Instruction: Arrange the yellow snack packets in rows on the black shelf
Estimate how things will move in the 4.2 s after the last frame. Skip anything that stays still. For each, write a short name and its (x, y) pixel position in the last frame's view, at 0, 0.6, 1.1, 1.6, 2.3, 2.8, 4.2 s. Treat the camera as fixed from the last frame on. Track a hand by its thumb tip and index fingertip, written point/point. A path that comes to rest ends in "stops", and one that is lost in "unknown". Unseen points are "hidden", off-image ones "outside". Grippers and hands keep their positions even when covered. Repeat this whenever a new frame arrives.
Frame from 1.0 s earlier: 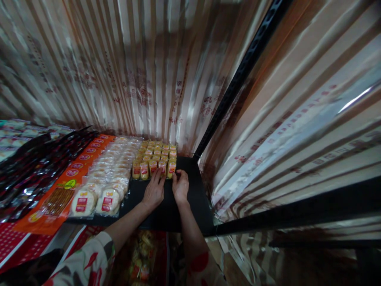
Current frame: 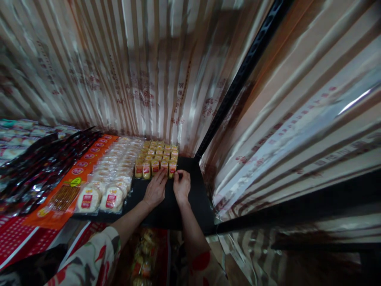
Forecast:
yellow snack packet: hidden hidden hidden hidden (138, 263) (147, 260) (149, 236)
left hand: (162, 186)/(169, 178) (144, 251)/(152, 244) unknown
right hand: (178, 174)/(177, 174) (149, 221)/(147, 217) (146, 254)/(142, 249) (143, 284)/outside (147, 259)/(145, 257) (157, 257)/(156, 253) (144, 251)/(154, 234)

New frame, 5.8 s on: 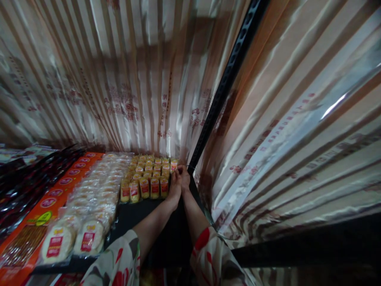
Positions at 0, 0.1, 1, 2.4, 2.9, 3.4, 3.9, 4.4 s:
yellow snack packet: hidden hidden hidden hidden hidden outside outside (173, 220)
right hand: (177, 171)/(177, 170) (176, 170)/(175, 170) (175, 202)/(174, 193) outside unknown

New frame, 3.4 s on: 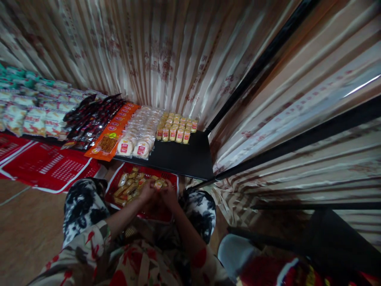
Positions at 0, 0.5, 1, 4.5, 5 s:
yellow snack packet: (159, 184) (168, 175) (192, 153) (194, 131) (194, 131)
left hand: (155, 189)/(157, 183) (167, 176)/(167, 169) (190, 157)/(191, 150) unknown

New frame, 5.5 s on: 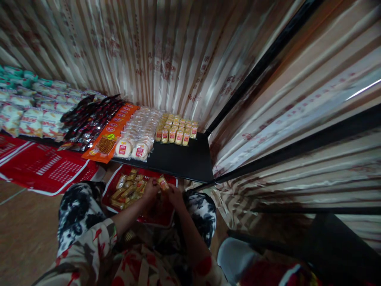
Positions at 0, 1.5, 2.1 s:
yellow snack packet: (163, 184) (198, 150) (198, 135)
left hand: (161, 186)/(160, 180) (193, 159)/(196, 155) (199, 142)/(198, 140)
right hand: (168, 189)/(165, 185) (199, 154)/(200, 150) (200, 140)/(201, 137)

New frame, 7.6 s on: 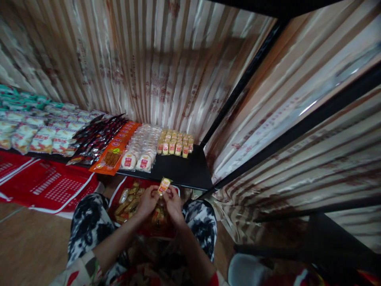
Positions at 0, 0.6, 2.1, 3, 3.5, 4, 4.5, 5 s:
yellow snack packet: (164, 186) (164, 160) (159, 149) stops
yellow snack packet: hidden hidden hidden hidden hidden (139, 198) (146, 207) (146, 210)
left hand: (158, 194)/(159, 190) (163, 171)/(165, 165) (164, 159)/(163, 157) (133, 205)/(134, 200) (131, 202)/(132, 200) (138, 199)/(138, 196) (144, 207)/(145, 205) (142, 206)/(144, 206)
right hand: (163, 192)/(164, 185) (165, 165)/(166, 161) (165, 159)/(163, 154) (145, 209)/(142, 210) (143, 209)/(140, 208) unknown

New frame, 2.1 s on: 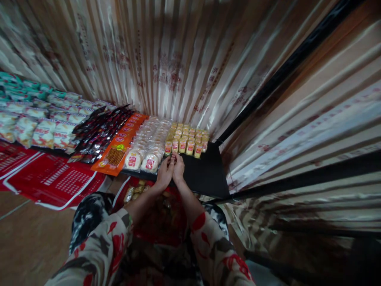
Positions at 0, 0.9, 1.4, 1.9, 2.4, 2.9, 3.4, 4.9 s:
yellow snack packet: hidden hidden hidden (143, 202) (150, 216) (150, 220) (156, 211) (178, 154)
left hand: (172, 162)/(171, 158) (137, 208)/(138, 202) (135, 204)/(137, 201) (143, 203)/(142, 200) (148, 216)/(149, 213) (145, 215)/(149, 215) (151, 206)/(152, 206) (178, 169)/(179, 162)
right hand: (174, 160)/(172, 154) (150, 213)/(147, 214) (148, 212)/(145, 211) unknown

